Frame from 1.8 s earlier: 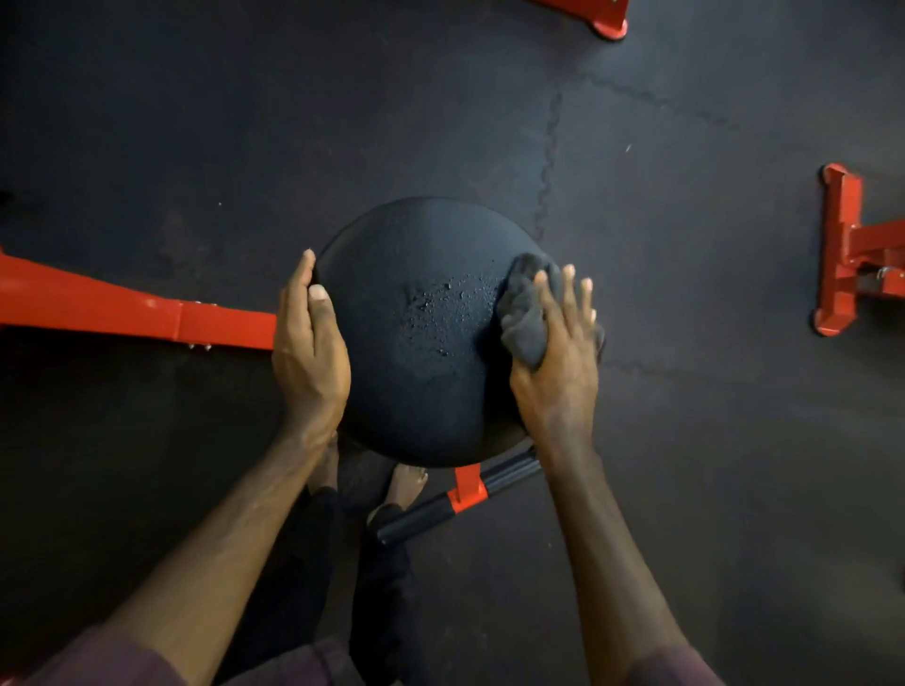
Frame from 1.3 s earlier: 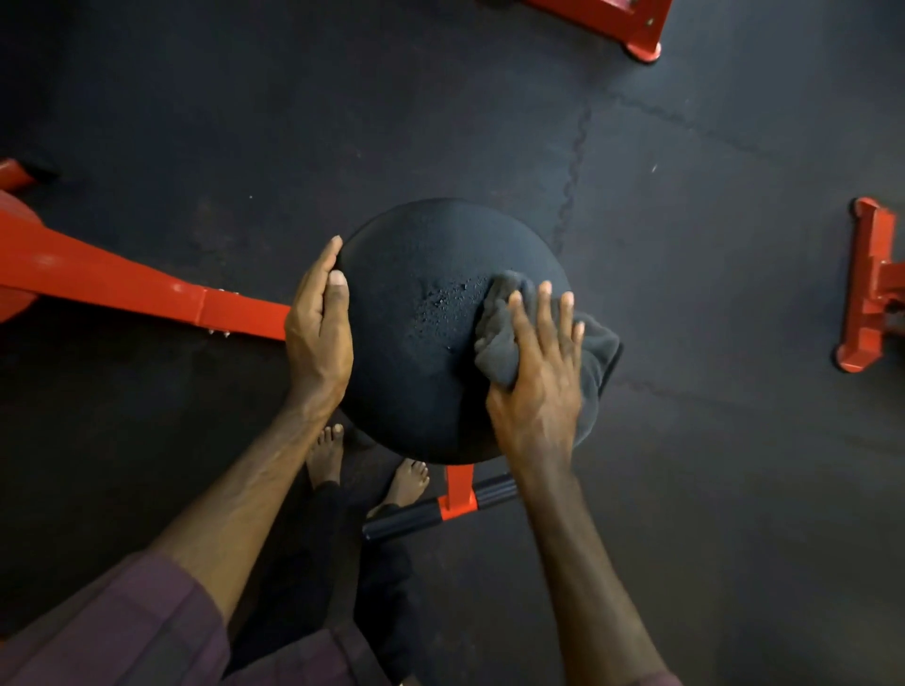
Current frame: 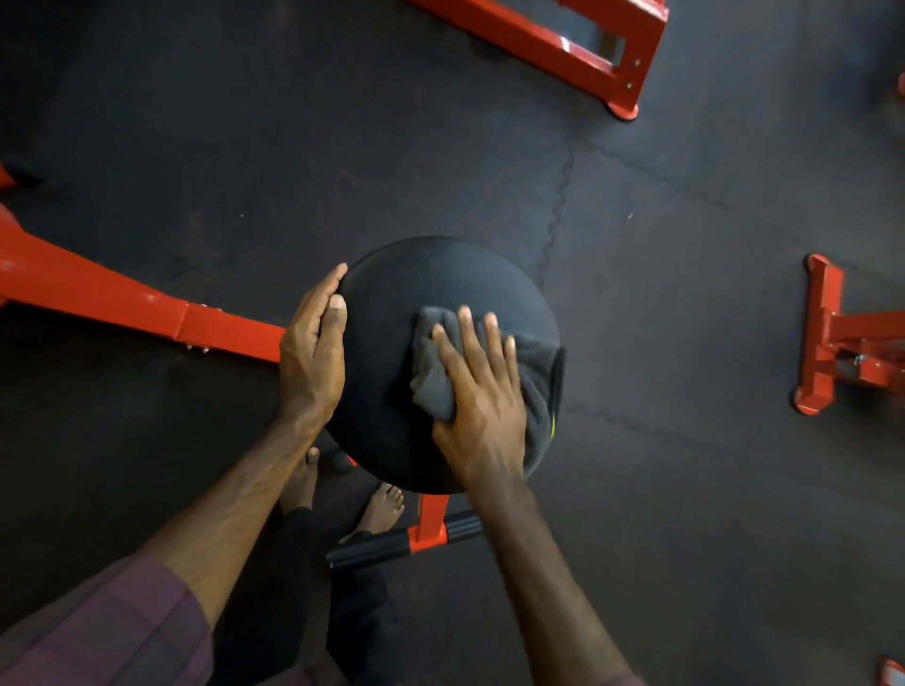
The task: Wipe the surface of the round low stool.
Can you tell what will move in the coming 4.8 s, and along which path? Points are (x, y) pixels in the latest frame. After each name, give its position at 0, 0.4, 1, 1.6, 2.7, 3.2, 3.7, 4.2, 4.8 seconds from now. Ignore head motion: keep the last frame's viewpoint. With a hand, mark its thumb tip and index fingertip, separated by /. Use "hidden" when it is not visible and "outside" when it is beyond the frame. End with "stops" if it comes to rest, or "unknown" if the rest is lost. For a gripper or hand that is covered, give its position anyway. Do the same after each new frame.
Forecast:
dark grey cleaning cloth: (474, 371) (503, 367) (560, 363) (534, 285) (552, 319) (555, 307) (517, 257) (518, 249) (409, 219)
left hand: (335, 302)/(341, 273) (337, 300)/(343, 270) (337, 306)/(341, 276) (338, 298)/(346, 268) (298, 348)/(303, 323) (323, 305)/(336, 282) (394, 243)/(414, 237) (419, 195)/(434, 179) (331, 349)/(319, 314)
right hand: (447, 396)/(444, 329) (468, 389)/(481, 324) (541, 365)/(573, 335) (514, 286)/(526, 267) (538, 316)/(565, 296) (537, 293)/(555, 291) (490, 252)/(510, 243) (494, 251)/(508, 259) (381, 235)/(405, 226)

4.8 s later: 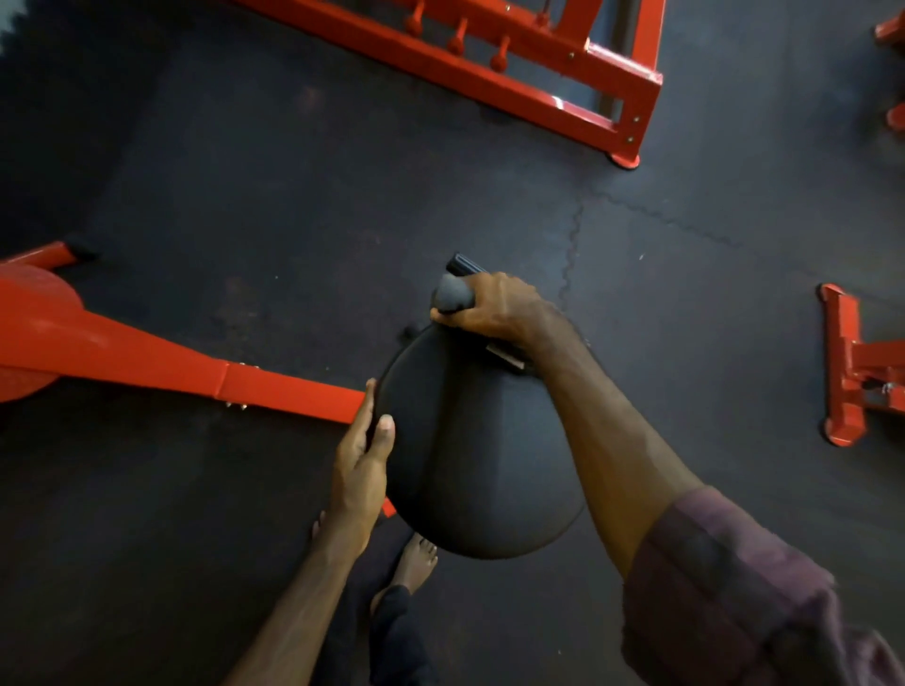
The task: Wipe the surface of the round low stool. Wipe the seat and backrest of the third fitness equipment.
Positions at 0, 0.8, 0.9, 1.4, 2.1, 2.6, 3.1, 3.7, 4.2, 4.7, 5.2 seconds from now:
dark grey cleaning cloth: (457, 298) (824, 446) outside outside hidden hidden hidden outside outside outside outside
left hand: (392, 421)/(376, 387) (595, 342)/(588, 322) (720, 385)/(708, 361) outside unknown
right hand: (433, 315)/(451, 303) (769, 431)/(777, 424) outside/(896, 510) outside unknown

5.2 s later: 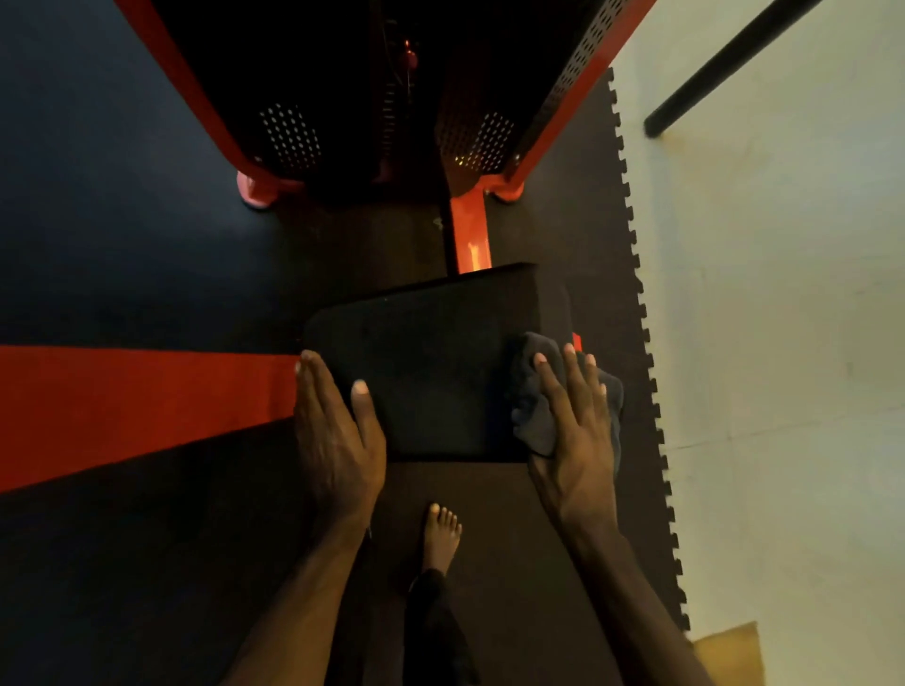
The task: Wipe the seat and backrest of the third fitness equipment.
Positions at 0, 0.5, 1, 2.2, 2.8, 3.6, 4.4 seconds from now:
dark grey cleaning cloth: (552, 396) (550, 385) (540, 353) (530, 290) (505, 357) (467, 351) (436, 340)
right hand: (518, 415)/(552, 356) (513, 419)/(543, 350) (509, 388)/(497, 311) (507, 326)/(493, 253) (477, 406)/(441, 337) (444, 407)/(391, 341) (426, 400)/(364, 349)

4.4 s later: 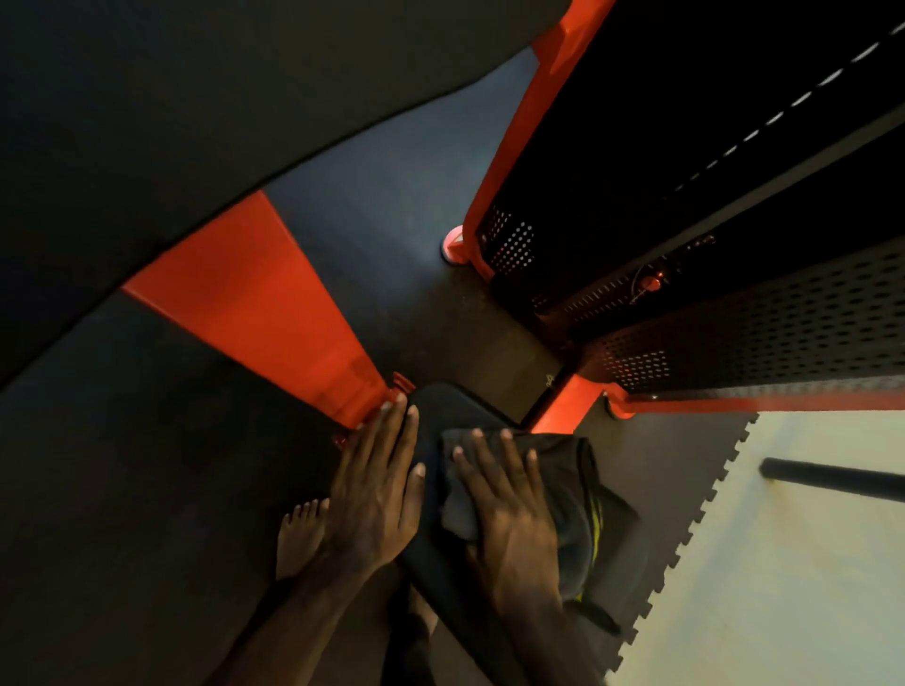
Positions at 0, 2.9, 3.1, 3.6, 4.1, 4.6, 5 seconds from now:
dark grey cleaning cloth: (518, 498) (506, 603) (480, 588) (509, 588) (576, 615) (603, 657) (622, 599)
left hand: (414, 462)/(405, 412) (402, 624)/(376, 565) (407, 626)/(383, 567) (406, 625)/(386, 566) (431, 626)/(391, 572) (445, 623)/(394, 575) (443, 619)/(392, 577)
right hand: (463, 534)/(461, 449) (472, 649)/(451, 563) (461, 615)/(421, 539) (479, 632)/(467, 543) (525, 656)/(541, 574) (576, 669)/(617, 587) (603, 625)/(659, 564)

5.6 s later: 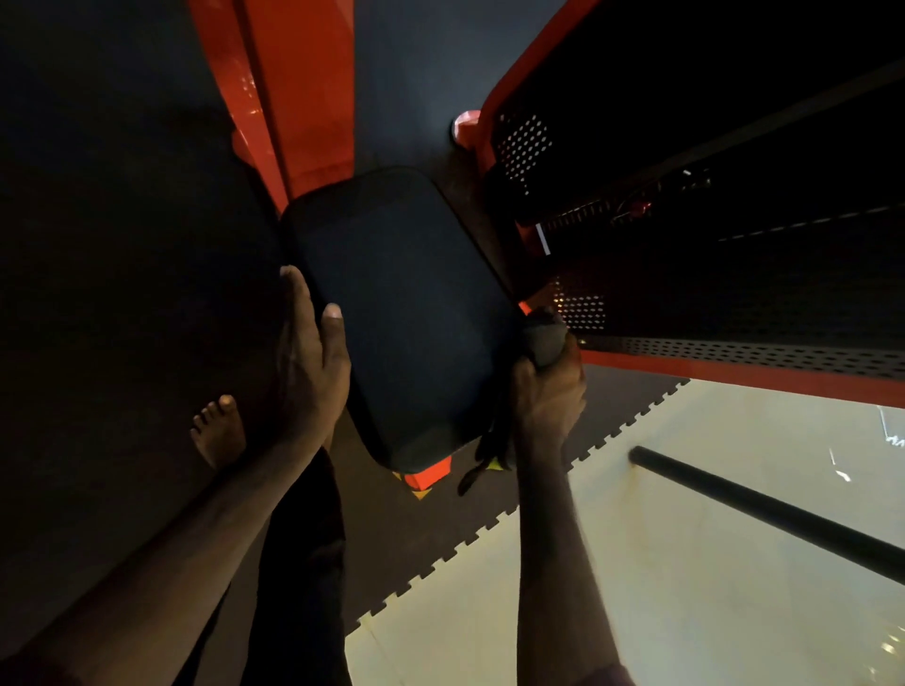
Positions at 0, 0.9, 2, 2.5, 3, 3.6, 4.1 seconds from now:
dark grey cleaning cloth: (540, 347) (536, 290) (425, 150) (372, 219) (308, 301) (338, 337) (418, 435)
left hand: (329, 311)/(287, 274) (308, 273)/(270, 244) (304, 261)/(257, 223) unknown
right hand: (522, 351)/(543, 322) (494, 280)/(508, 294) (392, 158)/(414, 173) unknown

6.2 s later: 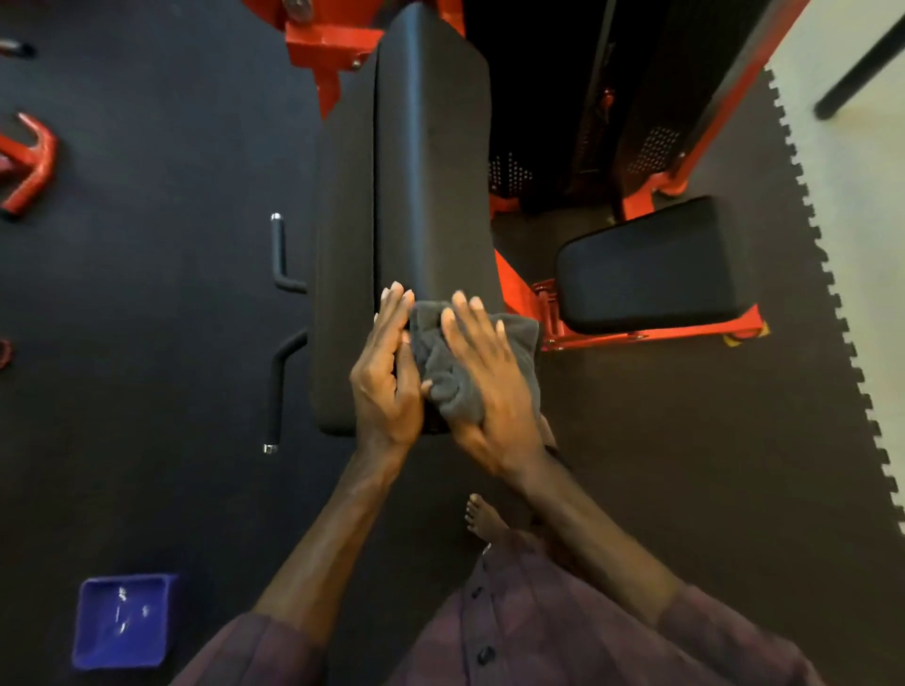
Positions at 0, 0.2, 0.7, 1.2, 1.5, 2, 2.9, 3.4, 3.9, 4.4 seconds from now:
dark grey cleaning cloth: (470, 359) (490, 354) (482, 364) (453, 284) (463, 265) (448, 230) (451, 130) (452, 155) (446, 132) (457, 89)
left hand: (400, 338)/(400, 300) (404, 341)/(405, 301) (412, 335)/(404, 292) (413, 301)/(396, 259) (411, 284)/(395, 243) (412, 263)/(395, 225) (413, 216)/(391, 179) (413, 212)/(392, 176) (412, 201)/(391, 168) (410, 172)/(389, 141)
right hand: (440, 391)/(454, 313) (478, 384)/(497, 320) (455, 392)/(459, 330) (436, 315)/(428, 258) (442, 300)/(442, 229) (436, 269)/(427, 194) (454, 178)/(449, 106) (451, 203)/(445, 128) (446, 166)/(444, 104) (458, 138)/(455, 71)

